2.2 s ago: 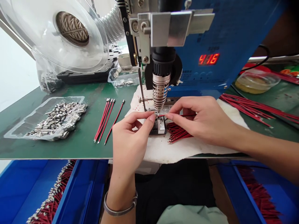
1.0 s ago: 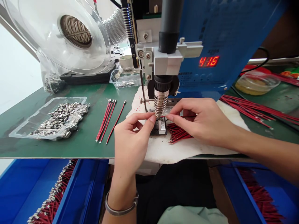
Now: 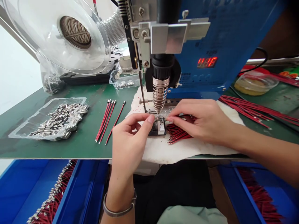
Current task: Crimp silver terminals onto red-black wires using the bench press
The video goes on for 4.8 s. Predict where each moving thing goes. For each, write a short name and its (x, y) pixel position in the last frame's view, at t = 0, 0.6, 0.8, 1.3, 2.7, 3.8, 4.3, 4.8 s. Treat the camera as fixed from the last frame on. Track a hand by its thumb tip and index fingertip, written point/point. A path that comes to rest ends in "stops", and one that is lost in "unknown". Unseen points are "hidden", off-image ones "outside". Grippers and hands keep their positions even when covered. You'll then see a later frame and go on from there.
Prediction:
red-black wire with silver terminal: (163, 119) (163, 119) (163, 119) (163, 119) (164, 118) (173, 131) (178, 141) (122, 128)
left hand: (154, 116)/(153, 120) (155, 118)/(154, 120) (156, 119)/(154, 121) (149, 112)/(150, 125) (145, 113)/(149, 130) (181, 144)/(185, 141) (188, 140)/(191, 161) (124, 123)/(123, 139)
right hand: (171, 119)/(169, 123) (172, 119)/(164, 124) (174, 119)/(165, 124) (174, 119)/(166, 124) (173, 118)/(167, 123) (175, 130)/(176, 136) (182, 142)/(182, 146) (181, 117)/(178, 122)

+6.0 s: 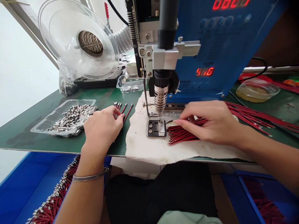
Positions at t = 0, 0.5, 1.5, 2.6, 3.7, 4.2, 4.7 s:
red-black wire with silver terminal: (125, 121) (125, 121) (122, 115) (117, 123) stops
red-black wire: hidden hidden hidden hidden hidden (186, 131) (182, 125)
left hand: (122, 114)/(119, 118) (118, 113)/(115, 117) (120, 116)/(118, 121) (117, 114)/(112, 120) (80, 120)/(76, 121) (79, 122)/(75, 122) (82, 120)/(77, 122)
right hand: (178, 122)/(181, 126) (178, 123)/(182, 127) (178, 123)/(182, 127) (179, 123)/(180, 125) (185, 137)/(182, 140) (184, 137)/(183, 139) (178, 127)/(177, 127)

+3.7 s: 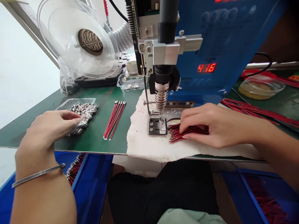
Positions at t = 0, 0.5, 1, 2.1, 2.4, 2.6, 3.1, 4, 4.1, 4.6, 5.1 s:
red-black wire: hidden (188, 129) (184, 123) (167, 118) stops
left hand: (82, 119)/(77, 120) (80, 121)/(77, 121) (83, 119)/(79, 121) (81, 120)/(78, 122) (83, 114)/(78, 116) (84, 107)/(81, 106) (92, 110)/(91, 109) (94, 108)/(93, 113) (93, 107)/(92, 112) (93, 109)/(92, 111) unknown
right hand: (187, 135)/(184, 138) (185, 135)/(184, 137) (179, 125)/(178, 125) (170, 119)/(170, 119) stops

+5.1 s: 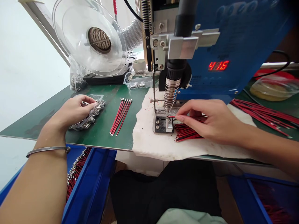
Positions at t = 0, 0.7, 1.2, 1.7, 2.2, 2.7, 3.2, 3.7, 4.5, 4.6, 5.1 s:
red-black wire: (174, 117) (174, 116) (172, 116) (173, 116) (172, 116) (172, 115) (172, 115) (172, 115) (173, 115) (173, 115) (181, 115)
small silver terminal: hidden (147, 99) (163, 111) (165, 115) stops

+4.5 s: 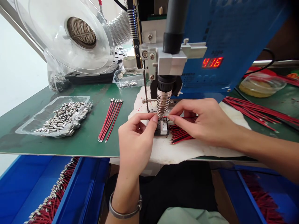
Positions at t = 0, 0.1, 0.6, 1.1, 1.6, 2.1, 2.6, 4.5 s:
red-black wire: (167, 117) (167, 117) (176, 117) (168, 118) (168, 119) (168, 118) (168, 118) (176, 116)
left hand: (158, 118)/(156, 118) (158, 118)/(156, 118) (159, 116)/(157, 118) (159, 117)/(158, 119) (159, 117)/(158, 119) (157, 115)/(154, 118) (150, 112)/(151, 125) (160, 173)/(158, 171)

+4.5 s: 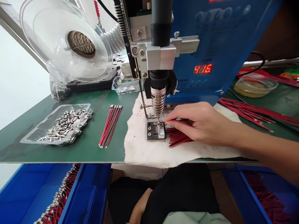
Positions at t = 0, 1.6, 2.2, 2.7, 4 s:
red-black wire: (172, 121) (172, 121) (173, 122) (174, 136) (124, 118)
small silver terminal: (156, 123) (157, 123) (157, 124) (160, 133) (126, 108)
left hand: (161, 176)/(160, 175) (169, 169)/(167, 168) (194, 210)/(197, 201) (192, 156)/(196, 147) (122, 125)/(117, 136)
right hand: (170, 122)/(166, 125) (171, 122)/(167, 124) (173, 124)/(168, 125) (176, 141)/(176, 144) (180, 125)/(178, 131)

